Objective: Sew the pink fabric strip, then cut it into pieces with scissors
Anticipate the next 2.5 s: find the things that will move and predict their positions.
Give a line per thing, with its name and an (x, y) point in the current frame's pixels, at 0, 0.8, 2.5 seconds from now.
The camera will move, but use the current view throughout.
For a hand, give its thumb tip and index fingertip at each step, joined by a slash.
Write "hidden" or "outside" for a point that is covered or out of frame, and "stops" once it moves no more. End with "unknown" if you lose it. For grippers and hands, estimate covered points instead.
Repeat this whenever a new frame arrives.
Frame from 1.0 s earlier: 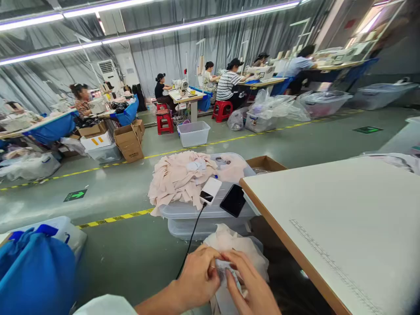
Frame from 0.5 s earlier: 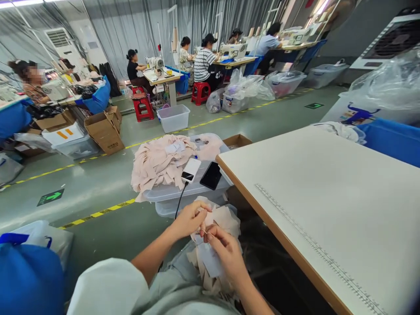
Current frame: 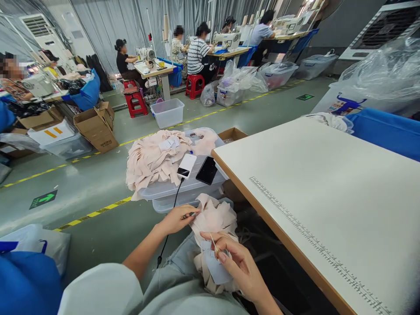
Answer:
bundle of pink fabric pieces with white label: (215, 241) (221, 238) (232, 246)
small dark thread snips: (189, 215) (196, 233) hidden
left hand: (192, 218)/(202, 213) (206, 231)/(212, 239) (224, 229)/(226, 228)
right hand: (218, 251)/(216, 262) (216, 255)/(204, 244) (243, 253)/(250, 239)

